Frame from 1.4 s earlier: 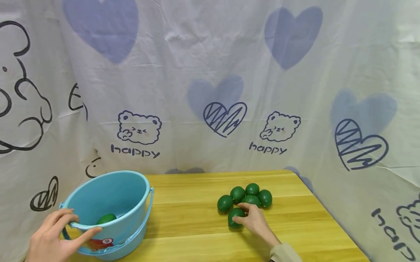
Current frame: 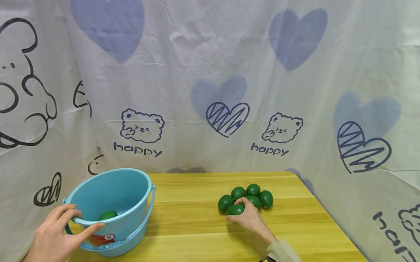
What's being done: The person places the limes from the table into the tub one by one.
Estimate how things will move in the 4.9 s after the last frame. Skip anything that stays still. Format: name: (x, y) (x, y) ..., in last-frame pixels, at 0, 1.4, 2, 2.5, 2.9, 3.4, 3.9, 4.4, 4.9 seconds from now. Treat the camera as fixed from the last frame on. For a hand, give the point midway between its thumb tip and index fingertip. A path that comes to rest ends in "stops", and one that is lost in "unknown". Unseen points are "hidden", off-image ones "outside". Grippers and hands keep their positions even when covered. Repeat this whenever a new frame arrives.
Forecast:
green lime: (236, 210) (195, 198) (173, 192) (153, 186) (143, 185) (138, 186) (127, 209) stops
right hand: (227, 207) (186, 195) (167, 191) (149, 185) (139, 183) (137, 183) (140, 183) (158, 188) (176, 189)

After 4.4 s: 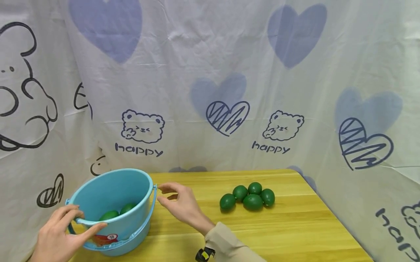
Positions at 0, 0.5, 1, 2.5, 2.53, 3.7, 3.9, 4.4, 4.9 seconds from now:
green lime: (268, 197) (268, 197) (268, 197) (268, 197) (268, 197) (270, 196) (272, 196) (278, 192) (278, 191)
right hand: (159, 188) (177, 189) (204, 189) (263, 190) (263, 190) (267, 190) (268, 189) (271, 186) (268, 184)

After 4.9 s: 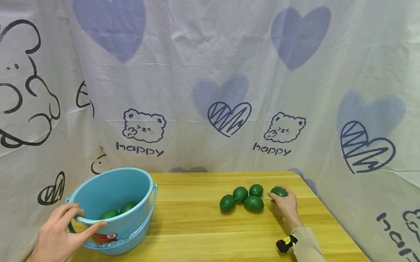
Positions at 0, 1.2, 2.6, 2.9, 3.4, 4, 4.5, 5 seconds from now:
green lime: (279, 193) (263, 190) (211, 183) (199, 180) (181, 178) (163, 180) (153, 180) (147, 183)
right hand: (268, 186) (252, 184) (202, 180) (190, 177) (173, 177) (155, 179) (147, 180) (142, 182)

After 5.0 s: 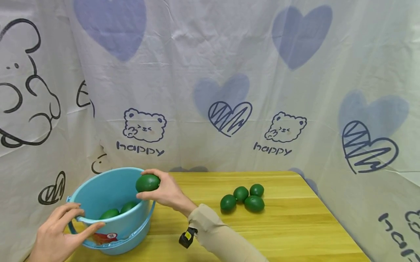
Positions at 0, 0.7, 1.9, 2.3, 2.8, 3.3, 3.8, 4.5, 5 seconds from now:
green lime: (148, 183) (102, 216) stops
right hand: (142, 182) (144, 182) (177, 186) (192, 187) (213, 186) (234, 184) (246, 185) (254, 194) (252, 197)

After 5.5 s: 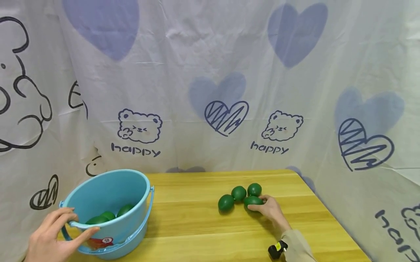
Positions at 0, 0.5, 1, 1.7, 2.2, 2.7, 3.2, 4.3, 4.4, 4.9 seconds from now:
green lime: (253, 204) (256, 201) (256, 199) (249, 193) (227, 195) (210, 193) (192, 193) (165, 185) (163, 183) (148, 182)
right hand: (250, 199) (250, 198) (248, 196) (239, 191) (217, 192) (201, 190) (182, 190) (160, 183) (158, 182) (144, 182)

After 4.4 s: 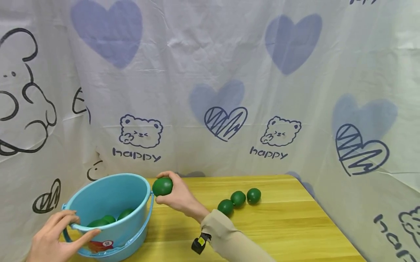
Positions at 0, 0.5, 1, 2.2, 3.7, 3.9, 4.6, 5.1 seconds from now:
green lime: (163, 186) (148, 186) (143, 184) (113, 213) stops
right hand: (158, 186) (144, 185) (141, 182) (160, 182) (218, 184) (228, 183) (250, 181) (252, 182)

